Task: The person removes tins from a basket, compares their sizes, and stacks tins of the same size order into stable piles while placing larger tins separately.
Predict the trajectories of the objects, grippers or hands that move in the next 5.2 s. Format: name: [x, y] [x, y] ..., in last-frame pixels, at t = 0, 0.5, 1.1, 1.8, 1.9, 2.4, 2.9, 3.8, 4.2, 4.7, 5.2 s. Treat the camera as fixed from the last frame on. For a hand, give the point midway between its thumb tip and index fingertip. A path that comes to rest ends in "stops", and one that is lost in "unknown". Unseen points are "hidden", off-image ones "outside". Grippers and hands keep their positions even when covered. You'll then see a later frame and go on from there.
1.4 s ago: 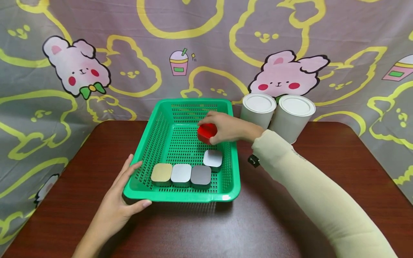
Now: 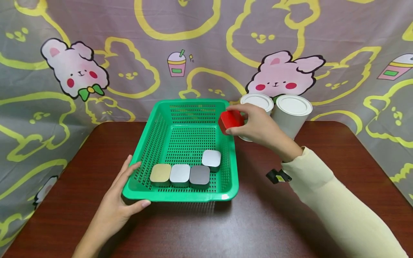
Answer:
red square tin: [230, 122] [250, 129] [256, 141] [255, 147] [255, 147] [255, 147] [255, 149] [255, 149] [253, 153] stops
right hand: [227, 120] [245, 128] [250, 139] [249, 145] [249, 145] [250, 146] [250, 147] [253, 142] [249, 135] [226, 133] [206, 140]

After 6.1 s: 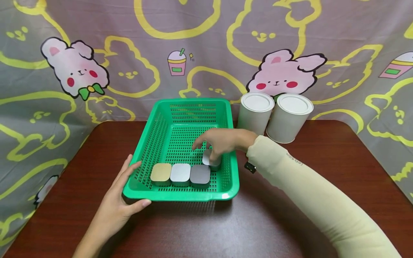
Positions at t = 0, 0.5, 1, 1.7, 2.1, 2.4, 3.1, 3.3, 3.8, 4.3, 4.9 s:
silver square tin: [210, 159] [208, 159] [206, 157] [206, 148] [207, 143] [212, 141] [241, 135] [248, 135] [258, 139] stops
right hand: [201, 156] [204, 162] [203, 159] [204, 147] [205, 144] [209, 140] [237, 133] [245, 133] [256, 137] stops

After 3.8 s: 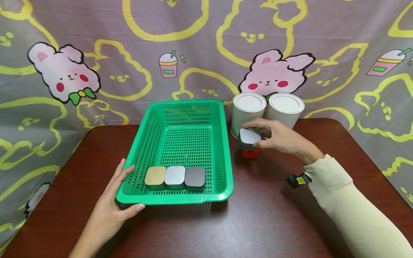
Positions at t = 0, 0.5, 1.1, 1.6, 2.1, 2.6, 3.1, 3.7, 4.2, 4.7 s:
right hand: [248, 136] [251, 139] [251, 138] [251, 139] [251, 139] [252, 136] [250, 132] [233, 139] [211, 150] [193, 158]

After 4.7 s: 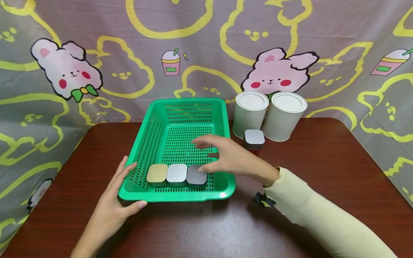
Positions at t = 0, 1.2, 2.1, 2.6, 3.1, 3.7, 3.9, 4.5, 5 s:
dark gray square tin: [196, 176] [196, 176] [192, 175] [192, 171] [192, 166] [198, 154] [200, 150] [220, 140] [244, 132]
right hand: [195, 156] [185, 171] [191, 176] [192, 173] [191, 169] [194, 154] [195, 151] [214, 140] [240, 130]

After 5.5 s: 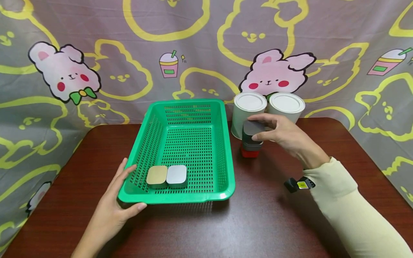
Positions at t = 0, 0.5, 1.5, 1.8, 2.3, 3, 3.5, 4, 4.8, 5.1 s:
right hand: [250, 129] [252, 129] [253, 129] [253, 129] [254, 127] [254, 123] [241, 125] [212, 141] [186, 155] [179, 159]

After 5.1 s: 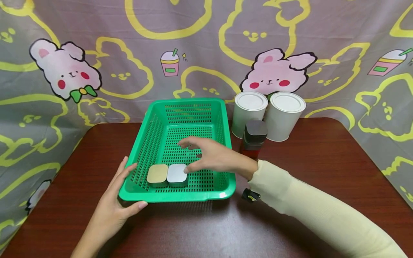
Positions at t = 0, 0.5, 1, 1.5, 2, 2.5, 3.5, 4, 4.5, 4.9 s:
silver square tin: [177, 174] [177, 174] [177, 174] [177, 174] [176, 174] [177, 174] [179, 164] [190, 153] [213, 140] [236, 130]
right hand: [180, 158] [174, 164] [173, 170] [174, 174] [174, 177] [177, 176] [180, 166] [190, 153] [212, 139] [236, 129]

